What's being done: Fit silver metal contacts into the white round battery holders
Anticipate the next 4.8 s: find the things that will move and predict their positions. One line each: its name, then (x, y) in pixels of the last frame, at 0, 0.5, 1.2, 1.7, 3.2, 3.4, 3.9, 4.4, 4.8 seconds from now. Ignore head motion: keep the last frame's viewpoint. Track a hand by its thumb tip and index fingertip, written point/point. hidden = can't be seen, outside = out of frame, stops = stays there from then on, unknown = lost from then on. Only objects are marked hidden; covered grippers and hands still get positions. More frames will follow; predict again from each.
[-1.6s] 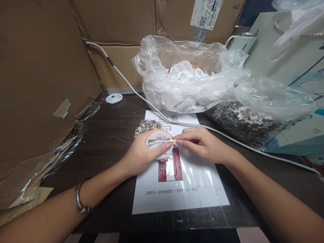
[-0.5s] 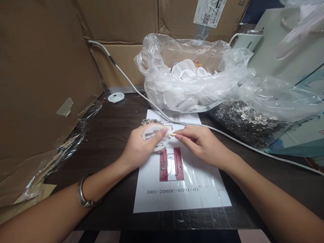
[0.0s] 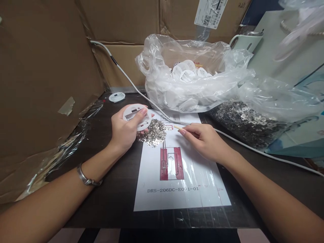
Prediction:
white round battery holder: (137, 117) (162, 137) (168, 150) stops
thin wooden stick: (185, 132) (201, 131) (205, 139) (200, 139) (198, 141) stops
left hand: (149, 111)/(147, 110) (169, 130)/(172, 130) (172, 141)/(169, 155) (173, 143)/(171, 154) (170, 147)/(169, 154) stops
right hand: (180, 131)/(189, 144) (193, 117)/(181, 133) (184, 139)/(183, 143) (181, 141)/(180, 146) (178, 143)/(177, 150) (178, 144)/(176, 151) stops

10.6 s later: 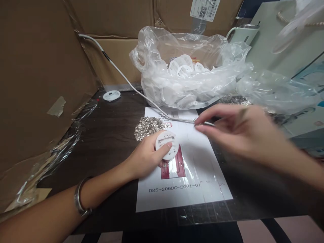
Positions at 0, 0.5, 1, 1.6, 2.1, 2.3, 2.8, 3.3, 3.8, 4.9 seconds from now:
thin wooden stick: hidden (207, 134) (208, 137) (197, 145) (194, 139) (199, 138) (197, 138) (194, 137) (198, 135) (198, 133)
silver metal contact: hidden (179, 135) (180, 138) (176, 143) (177, 141) (177, 142) (175, 144) (174, 143) hidden hidden
left hand: (173, 143)/(175, 141) (176, 146)/(176, 132) (176, 148)/(177, 138) (173, 151)/(175, 146) (172, 151)/(176, 145) (174, 149)/(176, 139) (175, 141)/(176, 136) (174, 141)/(175, 138) (174, 140)/(174, 136) (176, 150)/(177, 132)

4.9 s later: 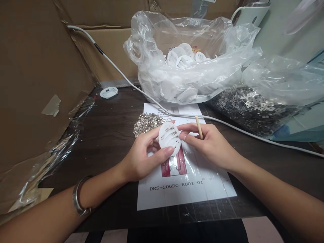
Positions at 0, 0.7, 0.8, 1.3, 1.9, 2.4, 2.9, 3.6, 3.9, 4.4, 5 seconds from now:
white round battery holder: (170, 139) (167, 141) (166, 143) (167, 145) (166, 144) (168, 145) (171, 144) (177, 142) (176, 142) (162, 142) (163, 148)
thin wooden stick: (199, 129) (207, 128) (206, 133) (199, 131) (196, 131) (204, 132) (201, 127) (201, 124) (201, 124) (211, 120) (204, 129)
left hand: (175, 149)/(177, 129) (176, 148)/(174, 130) (175, 144)/(173, 132) (173, 140)/(176, 130) (174, 139)/(174, 138) (174, 140)/(179, 131) (175, 142)/(182, 131) (174, 140)/(174, 153) (172, 137)/(173, 152) (173, 135)/(175, 134) (173, 141)/(172, 145)
right hand: (178, 136)/(173, 131) (179, 136)/(174, 131) (179, 138)/(173, 132) (177, 135)/(168, 130) (175, 137)/(168, 134) (179, 137)/(170, 132) (179, 132)/(171, 131) (179, 131)/(180, 134) (179, 131)/(179, 134) (192, 116)/(183, 129) (179, 136)/(183, 137)

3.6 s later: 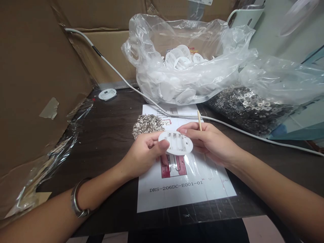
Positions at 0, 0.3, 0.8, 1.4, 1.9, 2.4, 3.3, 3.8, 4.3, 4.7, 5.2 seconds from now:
white round battery holder: (176, 142) (175, 143) (162, 143) (162, 149) stops
thin wooden stick: (200, 124) (200, 125) (209, 121) (202, 130) (204, 131) (203, 132) (202, 130) (201, 135) (204, 131) (204, 132) (213, 126)
left hand: (173, 141)/(173, 154) (170, 138)/(172, 153) (172, 136)/(174, 135) (172, 142)/(171, 146) (171, 142)/(172, 146) (172, 142)/(172, 146) stops
right hand: (178, 132)/(179, 134) (178, 132)/(178, 135) (190, 117)/(181, 129) (177, 137)/(182, 137) (177, 139)/(182, 140) (177, 139)/(180, 142) (177, 139)/(178, 143) (175, 141)/(176, 147) (178, 138)/(178, 142) (178, 139)/(179, 142) (186, 132)/(180, 132)

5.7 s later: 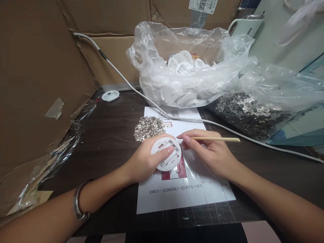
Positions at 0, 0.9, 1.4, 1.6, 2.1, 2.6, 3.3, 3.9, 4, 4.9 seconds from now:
white round battery holder: (166, 154) (167, 154) (173, 149) (179, 149) (181, 146) (180, 145) (167, 146) (164, 146) stops
thin wooden stick: (209, 139) (206, 140) (204, 135) (205, 129) (205, 128) (204, 128) (211, 135) (215, 137) (215, 137) (218, 136)
left hand: (176, 148)/(178, 148) (177, 150)/(177, 149) (175, 148)/(178, 138) (180, 153)/(183, 140) (174, 146)/(178, 153) (174, 144)/(178, 153) (175, 141)/(173, 141) (175, 144)/(175, 143) stops
right hand: (184, 138)/(179, 145) (183, 138)/(185, 147) (182, 136)/(187, 145) (183, 131)/(188, 142) (183, 131)/(189, 141) (182, 130)/(188, 143) (201, 119)/(187, 143) (184, 140)/(181, 140) stops

